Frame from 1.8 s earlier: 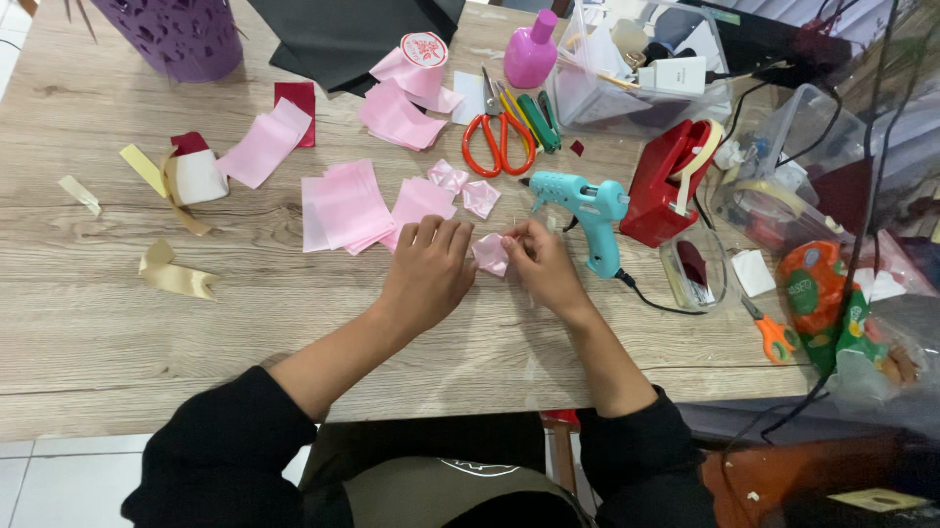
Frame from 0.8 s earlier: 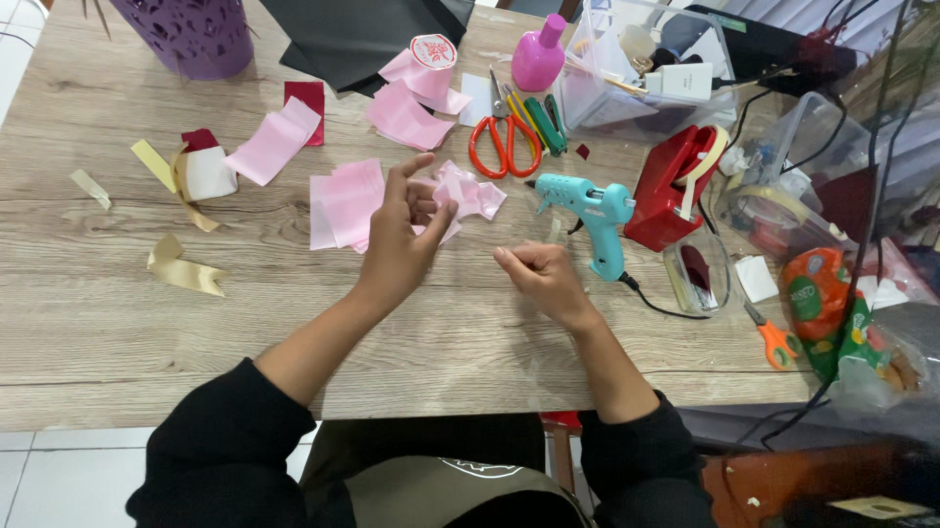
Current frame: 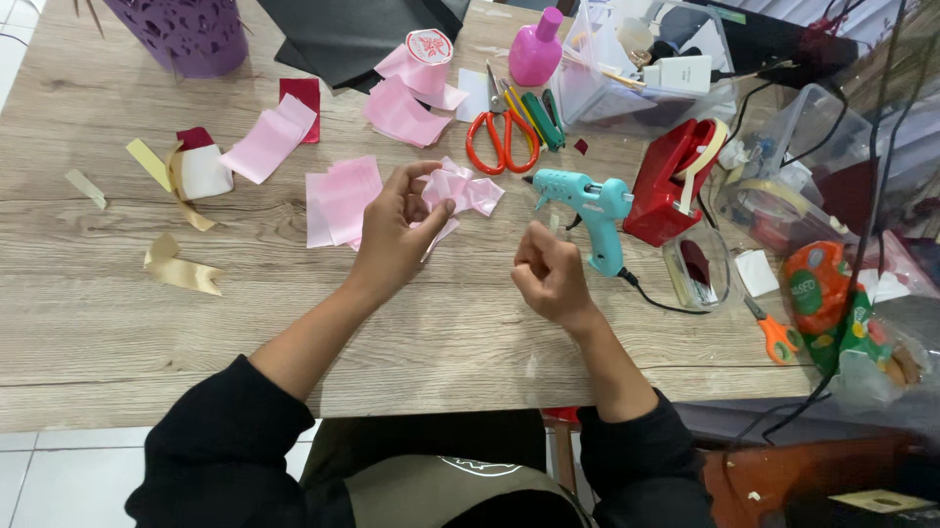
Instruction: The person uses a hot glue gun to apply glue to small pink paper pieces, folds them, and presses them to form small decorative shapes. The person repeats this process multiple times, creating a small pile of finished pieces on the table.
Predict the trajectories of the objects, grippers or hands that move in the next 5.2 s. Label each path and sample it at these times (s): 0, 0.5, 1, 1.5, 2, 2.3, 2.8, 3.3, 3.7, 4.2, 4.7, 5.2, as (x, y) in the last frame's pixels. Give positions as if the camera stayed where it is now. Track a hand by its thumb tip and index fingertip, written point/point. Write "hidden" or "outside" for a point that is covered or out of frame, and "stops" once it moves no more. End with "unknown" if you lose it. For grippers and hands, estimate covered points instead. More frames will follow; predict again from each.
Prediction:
folded pink ribbon petal: (445, 189) (471, 215) (449, 191) (466, 177) (486, 174) stops
pink ribbon piece: hidden hidden hidden hidden hidden hidden (443, 239) (479, 261) (476, 278) stops
turquoise hot glue gun: (592, 202) (592, 202) (592, 202) (592, 202) (592, 202) (592, 202) (592, 202) (592, 202) (594, 198) (591, 206) (574, 244) (564, 240)
left hand: (451, 206)/(438, 166) (474, 232)/(463, 192) (451, 209)/(436, 175) (462, 191)/(468, 176) (442, 241)/(441, 205) (423, 250)/(424, 245) (421, 257)/(431, 247) (513, 296)/(480, 273) (474, 241)/(465, 240) (477, 257)/(471, 255) (476, 281)/(484, 249) (478, 283)/(484, 248)
right hand: (519, 266)/(521, 271) (479, 258)/(481, 246) (539, 223)/(528, 234) (499, 241)/(497, 240) (500, 246)/(504, 248) (508, 240)/(509, 242) (495, 249)/(496, 246) (587, 214)/(702, 196) (571, 204)/(639, 163) (554, 228)/(571, 230) (559, 259)/(588, 258) (554, 258)/(582, 257)

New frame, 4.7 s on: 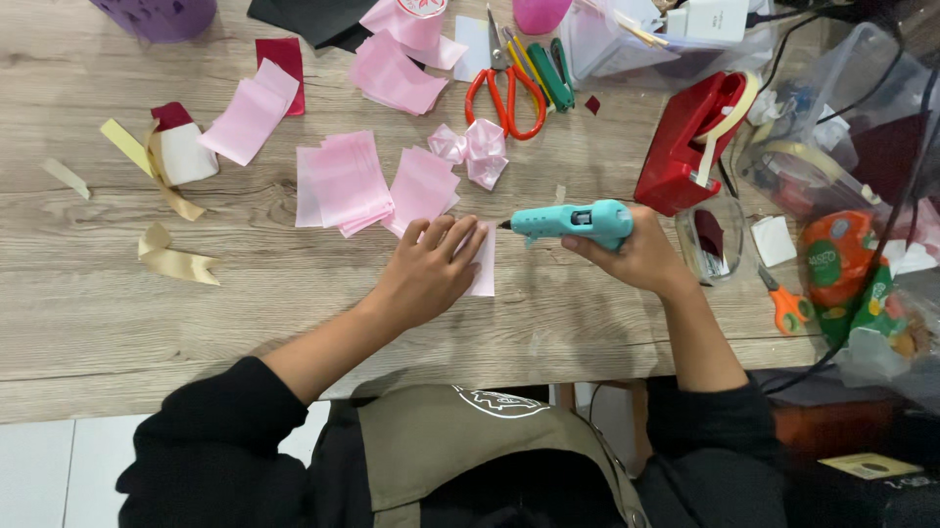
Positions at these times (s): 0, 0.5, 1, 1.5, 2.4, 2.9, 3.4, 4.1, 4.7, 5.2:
turquoise hot glue gun: (579, 223) (568, 218) (564, 215) (559, 209) (595, 186) stops
left hand: (475, 263)/(483, 231) (478, 265)/(483, 229) (482, 267)/(483, 229) (481, 267)/(484, 230) (476, 279)/(483, 242) (483, 283)/(479, 250) (482, 271)/(468, 247) (485, 270)/(463, 249) (484, 271)/(471, 243) (479, 278)/(480, 248)
right hand: (561, 242)/(593, 242) (557, 239)/(587, 239) (553, 237)/(583, 238) (549, 232)/(578, 232) (575, 203)/(636, 166) (508, 237)/(512, 216) (500, 240)/(496, 235) (506, 251)/(487, 243) (497, 254)/(487, 246) (507, 253)/(489, 244)

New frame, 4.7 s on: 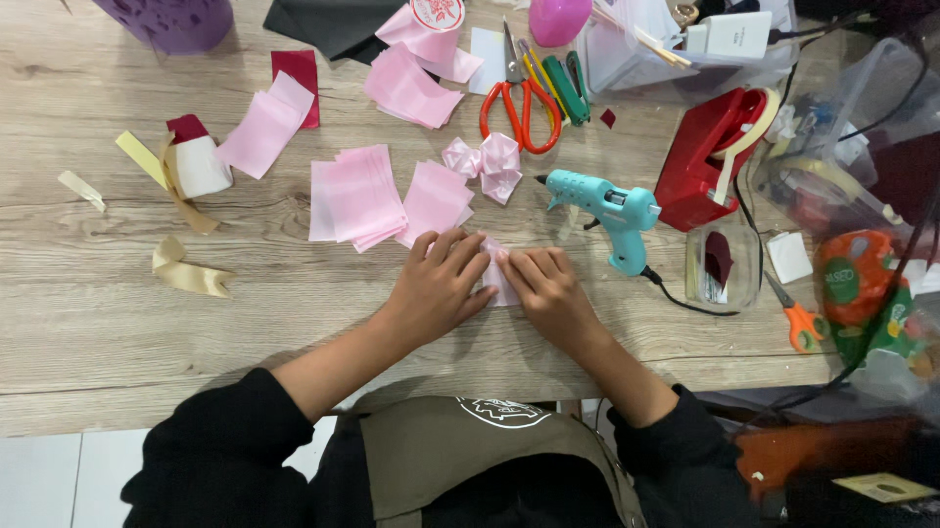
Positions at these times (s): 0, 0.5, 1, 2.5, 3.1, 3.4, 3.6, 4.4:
pink ribbon piece: (498, 274) (502, 273) (495, 268) (499, 252) stops
turquoise hot glue gun: (609, 204) (609, 204) (609, 204) (593, 240) (590, 235) (589, 234) (588, 234) (623, 195)
left hand: (497, 288)/(484, 259) (491, 293)/(493, 264) (485, 279)/(478, 253) (509, 335)/(513, 266) (509, 332)/(510, 265) (509, 333)/(511, 267) (509, 333)/(510, 267) (507, 323)/(498, 274)
right hand: (511, 271)/(500, 263) (521, 269)/(503, 260) (508, 273)/(506, 271) (580, 260)/(616, 266) (576, 259)/(614, 263) (577, 260)/(613, 264) (575, 259)/(610, 263) (576, 265)/(583, 260)

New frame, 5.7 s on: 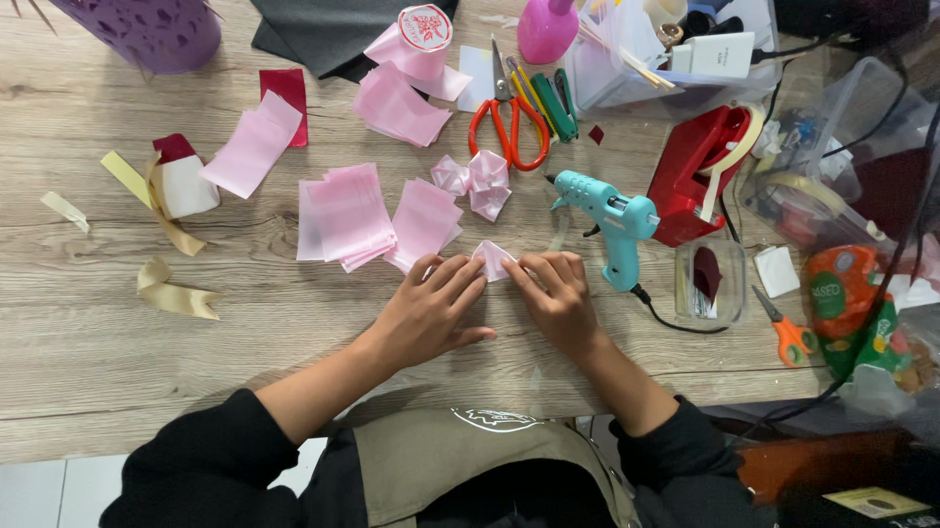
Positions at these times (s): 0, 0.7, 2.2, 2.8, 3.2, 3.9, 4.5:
turquoise hot glue gun: (611, 211) (611, 211) (611, 211) (613, 210) (606, 229) (578, 261) (577, 260)
left hand: (493, 334)/(484, 280) (494, 333)/(485, 278) (494, 316)/(495, 301) (474, 311)/(485, 277) (494, 360)/(491, 277) stops
right hand: (519, 272)/(503, 265) (516, 272)/(501, 266) (524, 272)/(506, 265) (579, 234)/(652, 189) (582, 244)/(577, 253) (568, 282)/(600, 288) (563, 279)/(602, 287)

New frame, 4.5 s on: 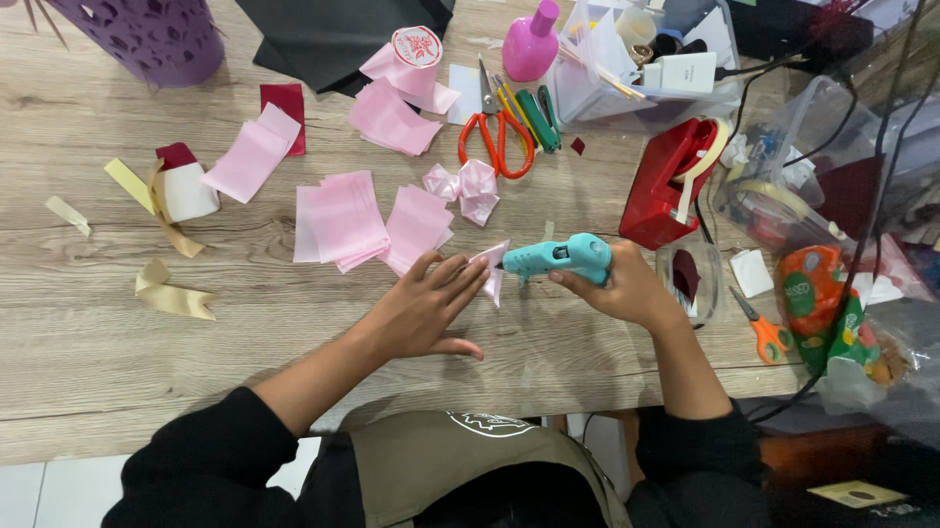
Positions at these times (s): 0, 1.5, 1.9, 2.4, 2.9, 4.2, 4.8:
turquoise hot glue gun: (562, 258) (588, 212) stops
right hand: (550, 276)/(587, 283) (495, 252)/(501, 249) (500, 255)/(502, 250) (498, 260)/(498, 257) (500, 273)/(496, 271) (518, 278)/(500, 281) (552, 231)/(570, 221)

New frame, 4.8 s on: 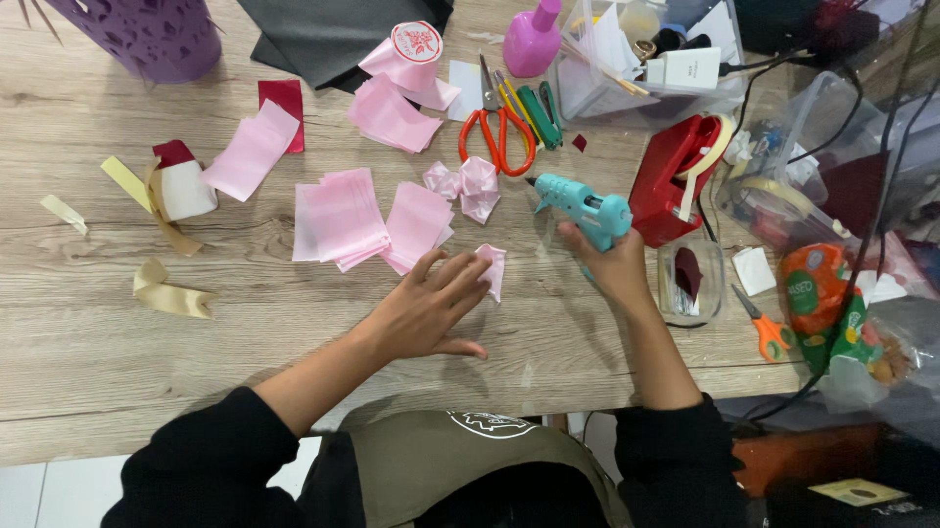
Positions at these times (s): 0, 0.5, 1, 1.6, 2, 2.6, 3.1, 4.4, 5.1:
turquoise hot glue gun: (589, 208) (572, 261) (563, 260) (563, 259) (589, 220) stops
left hand: (488, 361)/(486, 285) (490, 361)/(485, 282) (489, 360)/(486, 283) (489, 358)/(484, 283) (488, 361)/(481, 284) (487, 358)/(477, 292) (472, 307)/(484, 288) (483, 331)/(474, 292) (465, 290)/(464, 270)
right hand: (554, 230)/(572, 220) (554, 276)/(570, 285) (552, 276)/(585, 280) (548, 277)/(583, 280) (556, 237)/(584, 244) (494, 307)/(486, 296) (493, 297)/(494, 292) (494, 268)/(498, 268) (494, 267)/(495, 248)

